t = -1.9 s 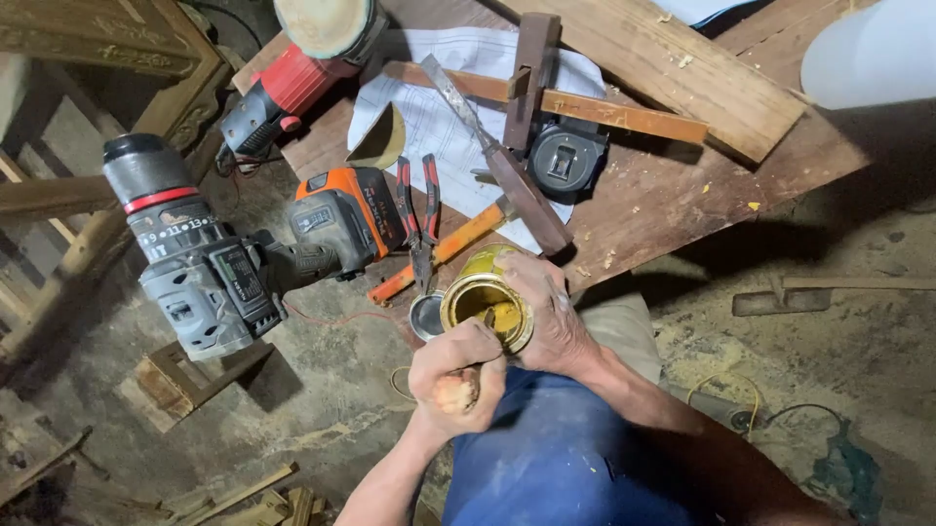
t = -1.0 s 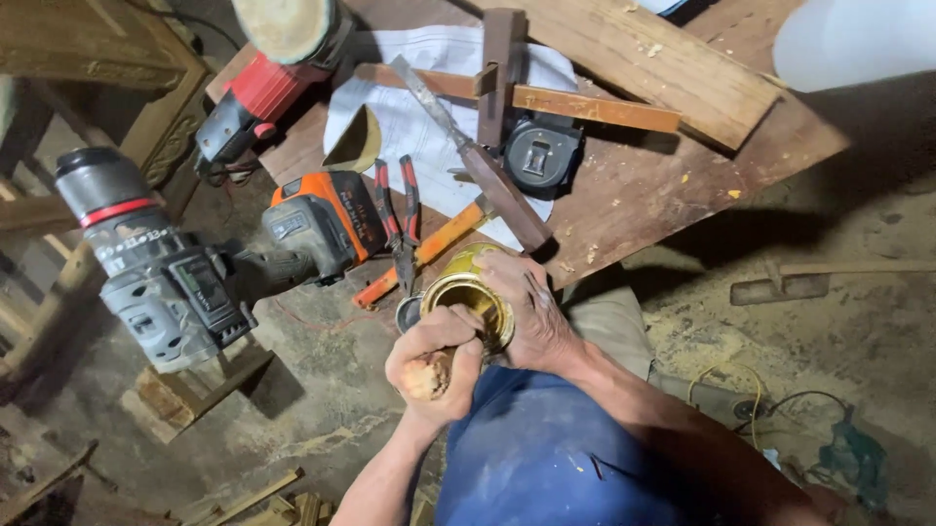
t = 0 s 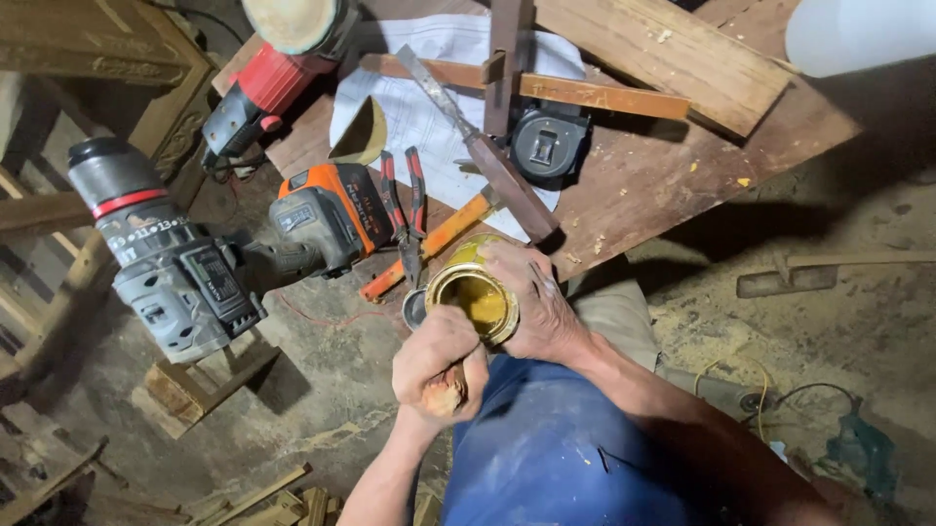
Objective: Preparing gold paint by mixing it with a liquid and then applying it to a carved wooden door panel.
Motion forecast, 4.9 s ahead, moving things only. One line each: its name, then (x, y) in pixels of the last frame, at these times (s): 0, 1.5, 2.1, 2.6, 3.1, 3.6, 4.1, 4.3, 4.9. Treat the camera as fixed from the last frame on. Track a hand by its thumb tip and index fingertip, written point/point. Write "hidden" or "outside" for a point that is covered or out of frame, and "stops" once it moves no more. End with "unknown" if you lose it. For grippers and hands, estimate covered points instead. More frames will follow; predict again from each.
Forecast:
wooden-handled stirring tool: (450, 373) (420, 370) (430, 357) (429, 354) (439, 361) (449, 351) (438, 357) (441, 350) (448, 359)
left hand: (484, 344)/(481, 344) (461, 363)/(450, 347) (473, 346)/(464, 337) (462, 338)/(454, 338) (477, 341)/(467, 330) (473, 322)/(470, 316) (480, 333)/(472, 325) (491, 330)/(482, 327) (486, 341)/(477, 335)
right hand: (470, 320)/(488, 259) (471, 355)/(477, 268) (504, 344)/(502, 241) (495, 347)/(493, 245) (493, 345)/(492, 247) (488, 356)/(488, 250) (490, 349)/(487, 251) (489, 354)/(488, 251) (491, 343)/(485, 249)

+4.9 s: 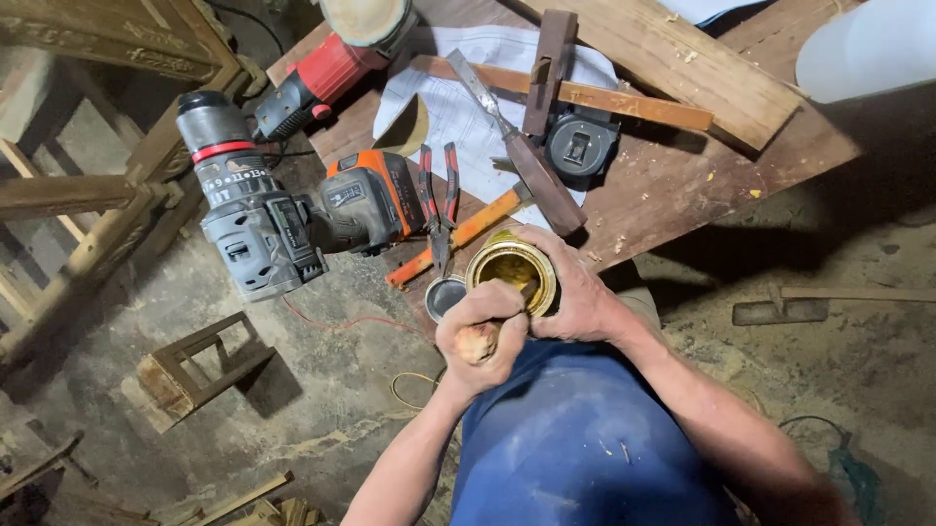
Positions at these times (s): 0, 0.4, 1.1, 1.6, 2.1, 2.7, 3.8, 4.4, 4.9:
wooden-handled stirring tool: (484, 327) (468, 319) (470, 326) (474, 329) (465, 322) (467, 301) (467, 305) (468, 303) (479, 301)
left hand: (520, 312)/(512, 306) (503, 297)/(492, 292) (508, 306)/(498, 303) (512, 313)/(503, 309) (507, 303)/(497, 296) (500, 286)/(504, 283) (499, 286)/(495, 291) (497, 287)/(490, 288) (517, 296)/(515, 305)

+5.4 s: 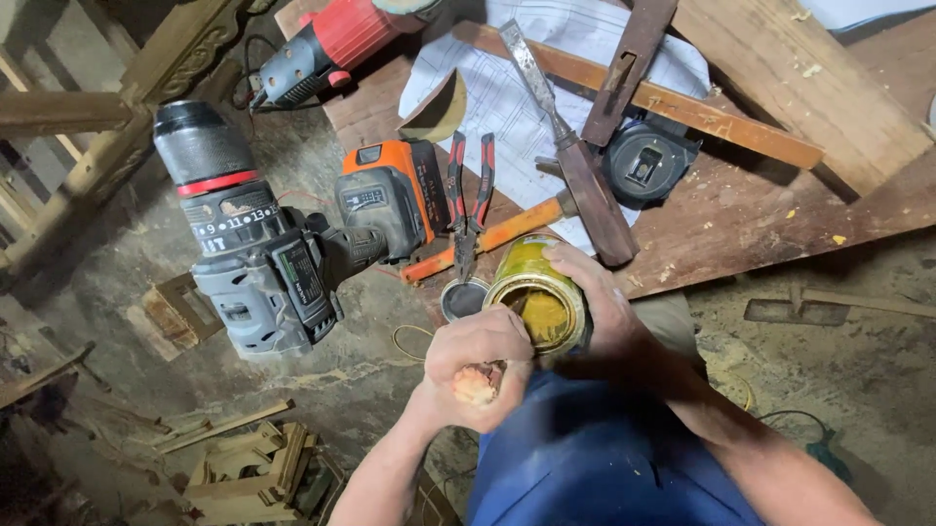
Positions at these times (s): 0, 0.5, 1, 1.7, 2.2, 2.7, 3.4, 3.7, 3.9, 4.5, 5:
wooden-handled stirring tool: (487, 365) (507, 375) (515, 377) (521, 393) (524, 391) (515, 393) (509, 394) (526, 403) (506, 377) (502, 388) (500, 389)
left hand: (527, 356)/(529, 365) (541, 361)/(547, 373) (561, 390)/(568, 375) (550, 410)/(527, 427) (539, 388)/(551, 400) (535, 391)/(543, 393) (535, 391)/(524, 392) (548, 404)/(543, 396) (526, 384)/(526, 394) (517, 378)/(517, 343) (510, 371)/(512, 340)

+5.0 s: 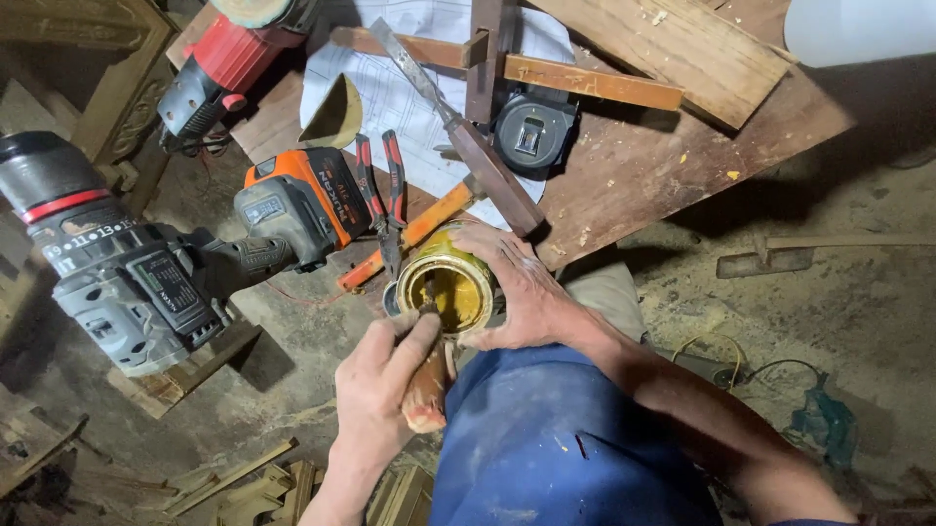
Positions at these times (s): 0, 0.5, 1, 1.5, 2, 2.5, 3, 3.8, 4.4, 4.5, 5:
open yellow-green can of gold paint: (446, 281) (446, 283) (446, 283) (445, 283) (443, 285) (442, 283) (446, 282) (443, 282) (427, 299) (436, 306) (440, 313)
wooden-handled stirring tool: (427, 368) (439, 364) (429, 377) (424, 357) (417, 374) (411, 376) (423, 366) (399, 358) (427, 378) (418, 387) (419, 412)
left hand: (437, 350)/(431, 319) (463, 357)/(444, 322) (447, 392)/(442, 333) (445, 344)/(442, 317) (434, 362)/(438, 339) (430, 367)/(429, 340) (428, 342)/(438, 326) (418, 356)/(415, 332) (443, 375)/(438, 357) (436, 389)/(429, 367) (433, 394)/(426, 375)
right hand: (458, 337)/(454, 241) (461, 337)/(454, 241) (457, 345)/(451, 238) (458, 348)/(451, 238) (452, 350)/(447, 240) (454, 347)/(449, 240) (457, 341)/(452, 239) (470, 337)/(441, 239) (423, 340)/(410, 258) (431, 342)/(417, 267) (449, 378)/(439, 301)

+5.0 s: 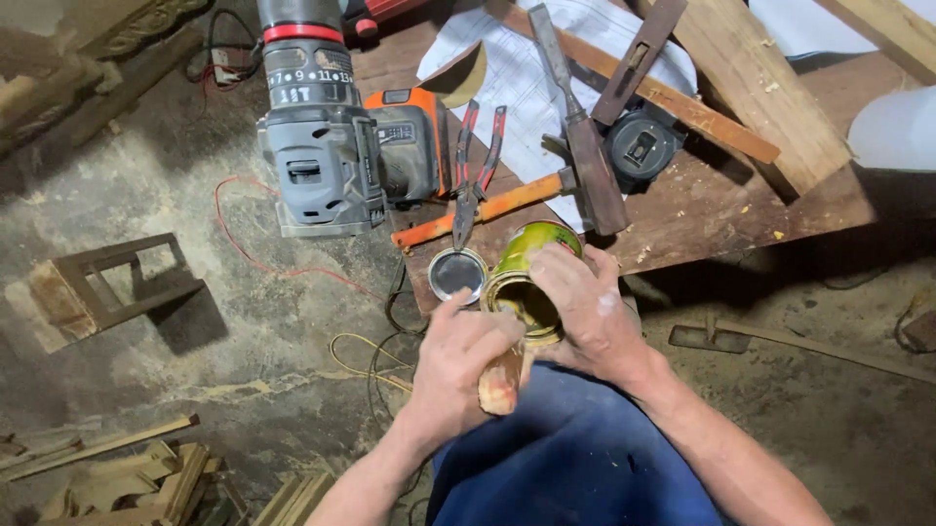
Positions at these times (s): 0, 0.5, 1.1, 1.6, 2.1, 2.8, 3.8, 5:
open yellow-green can of gold paint: (529, 283) (510, 295) (504, 301) (513, 298) (591, 310) (597, 308) (607, 303) (586, 309)
wooden-handled stirring tool: (503, 368) (459, 371) (436, 362) (447, 353) (528, 385) (544, 382) (569, 383) (549, 380)
left hand: (519, 354)/(519, 334) (494, 363)/(478, 340) (470, 352)/(455, 327) (480, 354)/(464, 329) (556, 384)/(550, 362) (570, 369)/(558, 355) (583, 387)/(593, 367) (567, 380)/(561, 362)
right hand: (519, 348)/(534, 271) (492, 352)/(500, 274) (497, 349)/(493, 280) (505, 346)/(509, 277) (569, 349)/(617, 292) (569, 343)/(622, 288) (578, 350)/(643, 281) (566, 340)/(609, 292)

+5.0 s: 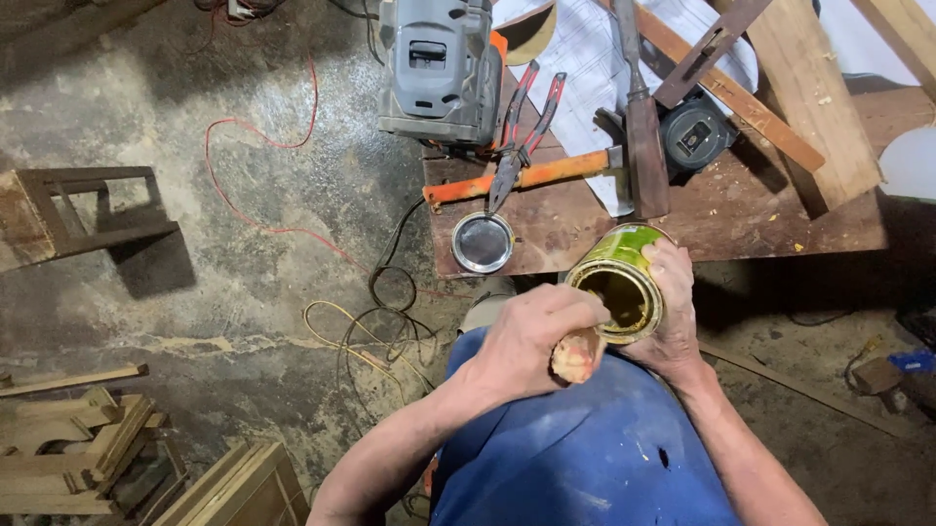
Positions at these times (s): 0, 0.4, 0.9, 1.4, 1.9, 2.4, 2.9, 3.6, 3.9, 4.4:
open yellow-green can of gold paint: (620, 285) (622, 284) (615, 284) (613, 282) (613, 281) (608, 278) (583, 262) (584, 259) (582, 260) (592, 267)
wooden-handled stirring tool: (584, 345) (578, 339) (580, 355) (575, 335) (555, 315) (562, 338) (536, 325) (529, 320) (532, 321) (554, 340)
left hand: (602, 346)/(601, 327) (596, 334)/(602, 312) (600, 352)/(603, 335) (597, 331)/(604, 307) (589, 319)/(586, 291) (590, 333)/(591, 310) (570, 327)/(566, 301) (559, 313)/(557, 290) (567, 326)/(563, 304) (591, 335)/(585, 312)
right hand: (591, 315)/(651, 268) (588, 312)/(650, 265) (587, 316)/(645, 266) (586, 312)/(643, 263) (583, 314)/(640, 264) (576, 316)/(631, 260) (557, 297)/(606, 244) (555, 293)/(606, 240) (557, 294)/(607, 242) (564, 307)/(622, 245)

